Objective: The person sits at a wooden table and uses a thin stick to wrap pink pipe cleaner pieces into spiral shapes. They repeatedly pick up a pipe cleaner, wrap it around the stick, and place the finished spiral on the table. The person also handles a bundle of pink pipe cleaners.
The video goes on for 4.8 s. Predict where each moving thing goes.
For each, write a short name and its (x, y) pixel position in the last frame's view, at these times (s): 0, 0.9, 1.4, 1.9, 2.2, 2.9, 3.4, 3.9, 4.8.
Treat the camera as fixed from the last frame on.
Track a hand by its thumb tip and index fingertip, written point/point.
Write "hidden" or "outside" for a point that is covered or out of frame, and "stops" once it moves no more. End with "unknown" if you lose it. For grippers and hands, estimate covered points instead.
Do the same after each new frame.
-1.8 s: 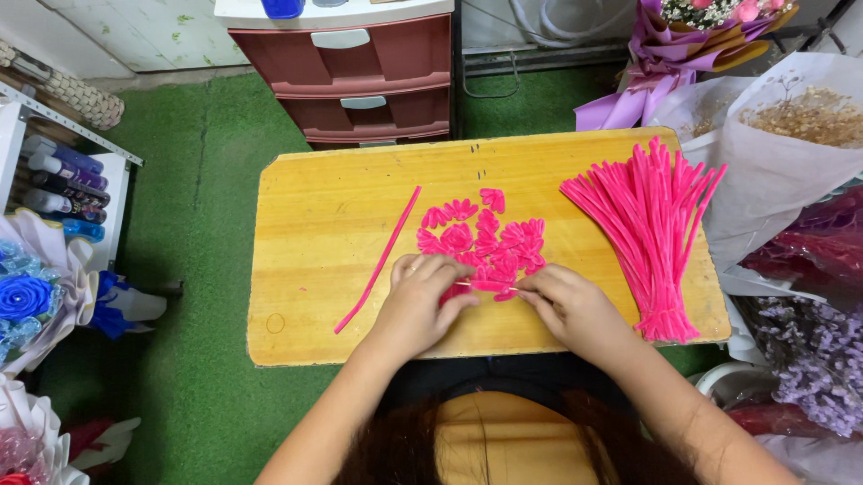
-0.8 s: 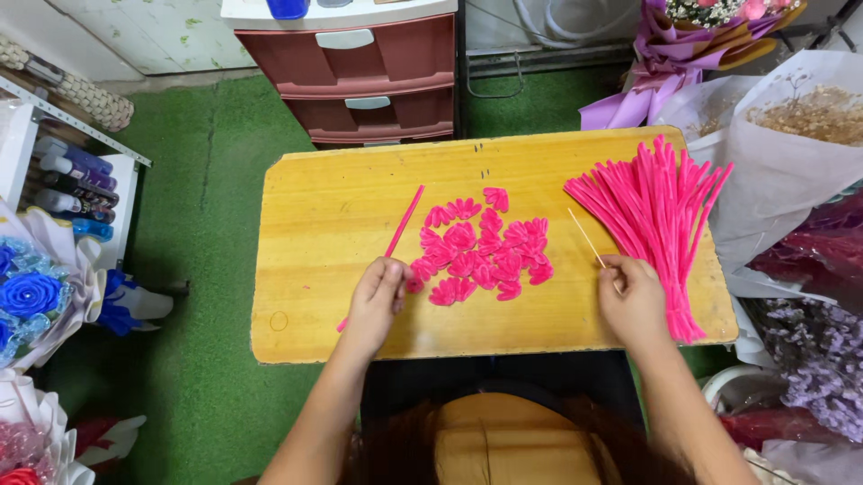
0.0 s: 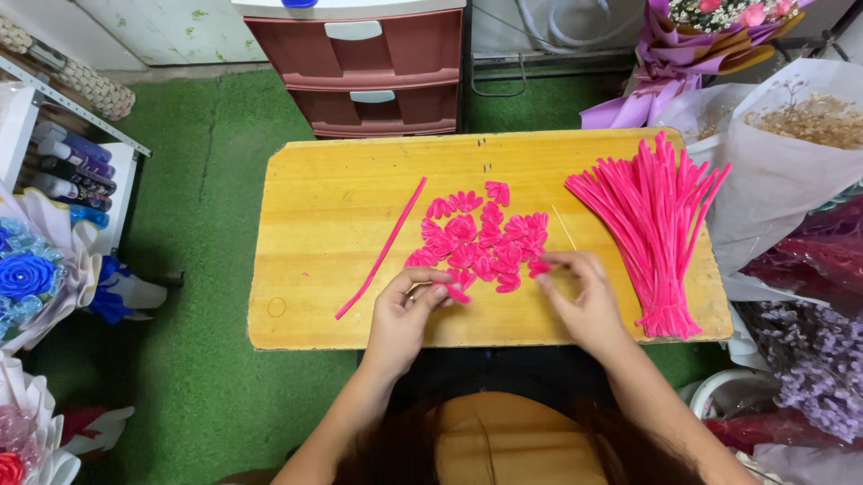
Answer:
coiled pink pipe cleaner: (454, 292) (502, 303) (511, 306) (518, 302) (517, 305) (513, 282) (517, 289) (516, 280) (504, 293)
left hand: (442, 287)/(447, 277) (478, 301)/(484, 295) (485, 304)/(483, 304) (486, 307)/(485, 299) (486, 308)/(485, 305) (482, 297)/(482, 291) (484, 294)/(485, 291) (490, 289)/(487, 274) (497, 295)/(504, 287)
right hand: (538, 280)/(542, 259) (489, 310)/(484, 297) (493, 310)/(489, 300) (499, 304)/(496, 293) (497, 303)/(495, 295) (503, 299)/(498, 283) (498, 300)/(497, 287) (505, 293)/(499, 286) (513, 286)/(498, 287)

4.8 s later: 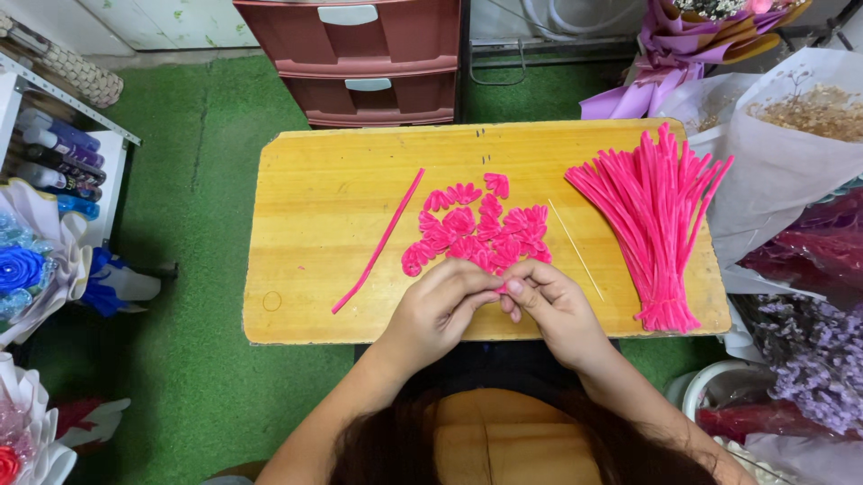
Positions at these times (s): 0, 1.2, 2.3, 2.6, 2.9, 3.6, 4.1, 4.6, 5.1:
coiled pink pipe cleaner: (503, 288) (524, 293) (511, 267) (503, 276) (501, 286) (500, 291) (502, 272) stops
left hand: (496, 291)/(503, 284) (493, 292)/(500, 290) (489, 279)/(490, 277) (489, 274)/(494, 269) (492, 278)/(494, 273) (493, 283)/(488, 279) (485, 277)/(484, 270) stops
right hand: (511, 280)/(496, 282) (505, 298)/(499, 289) (526, 267)/(521, 256) (511, 283)/(513, 266) (507, 287)/(505, 275) (506, 285)/(503, 283) (500, 284)/(501, 265) (493, 285)/(492, 272) (498, 283)/(493, 276)

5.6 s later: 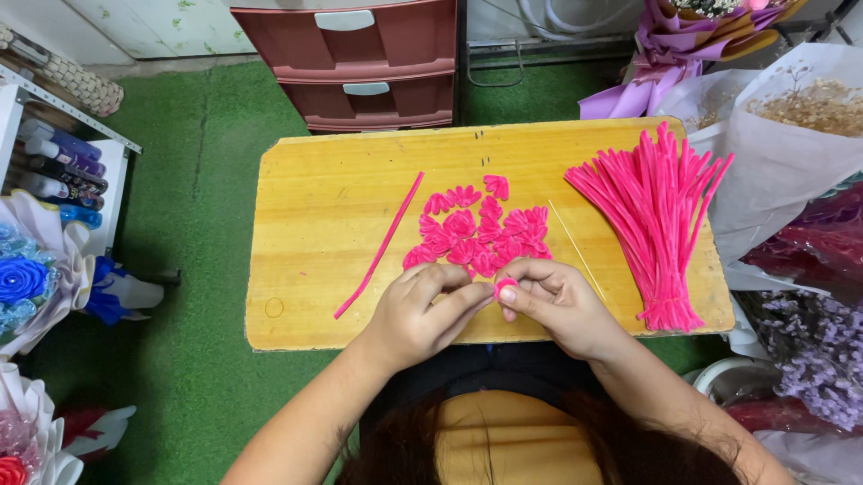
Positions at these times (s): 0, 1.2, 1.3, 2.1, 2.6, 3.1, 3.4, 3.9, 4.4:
left hand: (481, 295)/(484, 290) (481, 287)/(486, 280) (483, 297)/(487, 288) (479, 286)/(484, 291) (487, 285)/(487, 271) (491, 290)/(491, 275) (488, 293)/(490, 284) (485, 299)/(484, 290) (486, 286)/(490, 274)

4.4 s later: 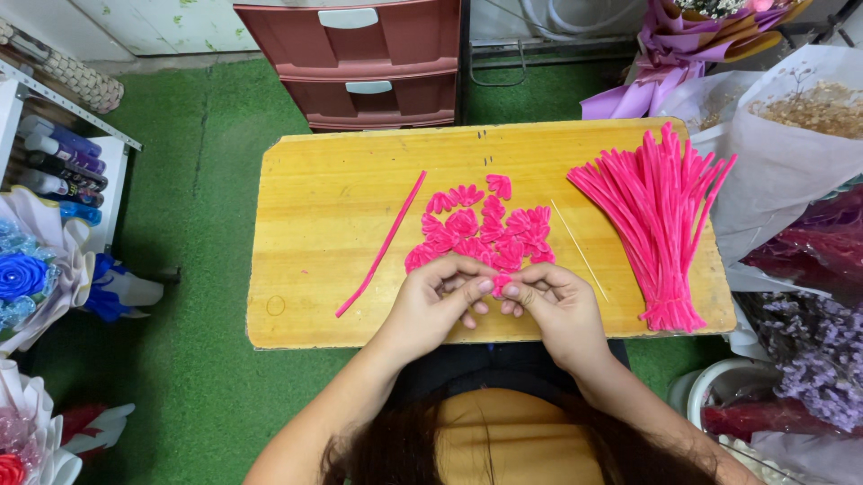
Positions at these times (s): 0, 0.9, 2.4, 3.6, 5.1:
thin wooden stick: (580, 249) (580, 249) (580, 249) (580, 249) (554, 277)
coiled pink pipe cleaner: (499, 283) (498, 285) (493, 288) (447, 268) hidden
left hand: (489, 284)/(493, 273) (488, 287)/(490, 274) (487, 284)/(488, 281) (446, 266)/(446, 263) (350, 249)/(371, 234)
right hand: (508, 286)/(509, 280) (506, 286)/(504, 286) (499, 295)/(498, 286) (495, 299)/(493, 292) (578, 288)/(572, 283)

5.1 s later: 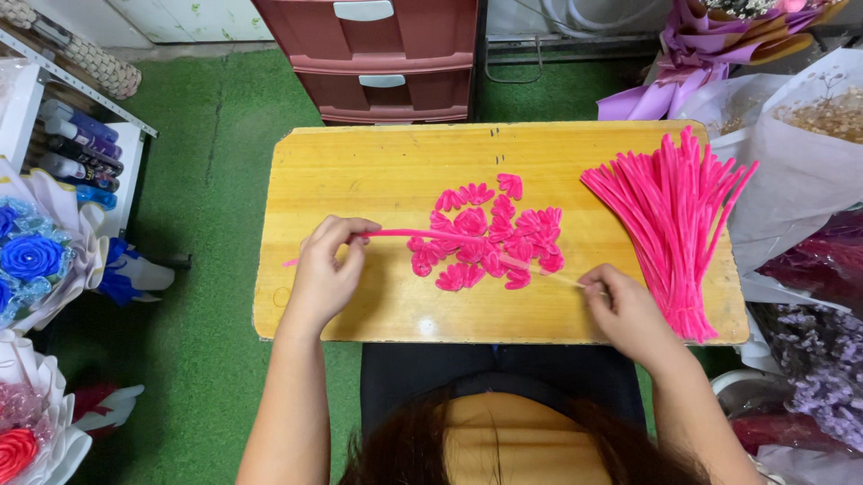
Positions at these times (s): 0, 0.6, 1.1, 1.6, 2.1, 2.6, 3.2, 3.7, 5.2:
thin wooden stick: (564, 279) (478, 346) (474, 349) (472, 356) (473, 354) (463, 339) (461, 339) (475, 298) (462, 314)
long pink pipe cleaner: (384, 233) (448, 242) (456, 236) (456, 236) (460, 240) (423, 227) (426, 223) (509, 293) (499, 301)
left hand: (358, 243)/(379, 228) (434, 243)/(451, 241) (438, 233)/(455, 234) (439, 234)/(456, 233) (453, 256)/(472, 237) (499, 316)/(495, 312) (499, 316)/(500, 311) (505, 299)/(503, 293) (487, 301)/(497, 301)
right hand: (587, 291)/(582, 285) (520, 327)/(523, 335) (513, 338)/(518, 340) (509, 349)/(513, 339) (511, 345)/(511, 336) (509, 334)/(511, 334) (503, 332)/(508, 332) (520, 305)/(524, 307) (515, 304)/(510, 307)

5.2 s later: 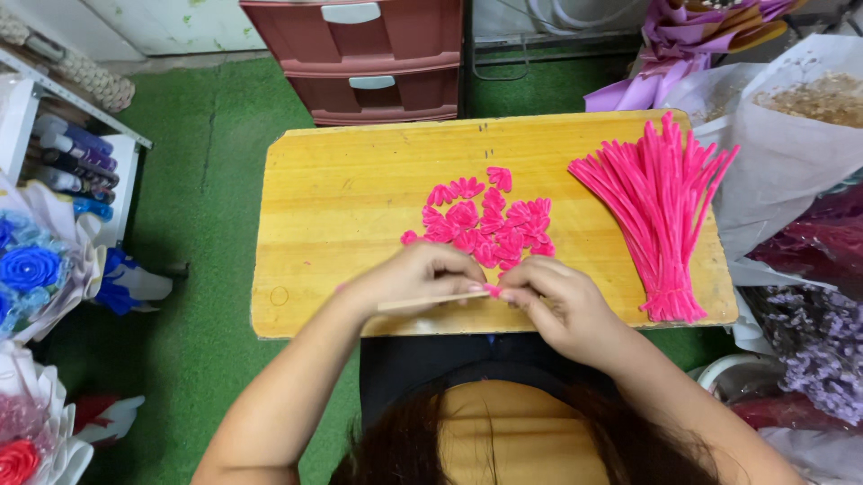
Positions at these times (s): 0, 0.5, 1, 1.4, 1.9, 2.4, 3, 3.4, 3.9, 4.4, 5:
thin wooden stick: (452, 298) (445, 319) (489, 299) (495, 274) (488, 283) (467, 306) (471, 304) (492, 271) (476, 299) (503, 276) (496, 276)
long pink pipe cleaner: (491, 290) (477, 289) (504, 292) (524, 296) (509, 296) (497, 297) (496, 291) (514, 281) (499, 293) (512, 278) (509, 280)
left hand: (479, 289)/(488, 289) (467, 273)/(470, 274) (490, 291)/(489, 287) (517, 321)/(521, 321) (502, 315)/(505, 322) (486, 286)/(495, 290) (485, 264)/(484, 269) (503, 304)/(504, 314) (491, 265)/(492, 268) (496, 302)/(503, 293) (497, 310)/(498, 308)
right hand: (505, 290)/(501, 293) (497, 301)/(491, 304) (523, 299)/(520, 299) (548, 280)/(542, 283) (541, 284)/(532, 287) (525, 304)/(512, 304) (531, 296)/(518, 298) (547, 278)/(539, 275) (535, 293)/(523, 296) (548, 279)/(535, 280) (544, 279)/(534, 276)

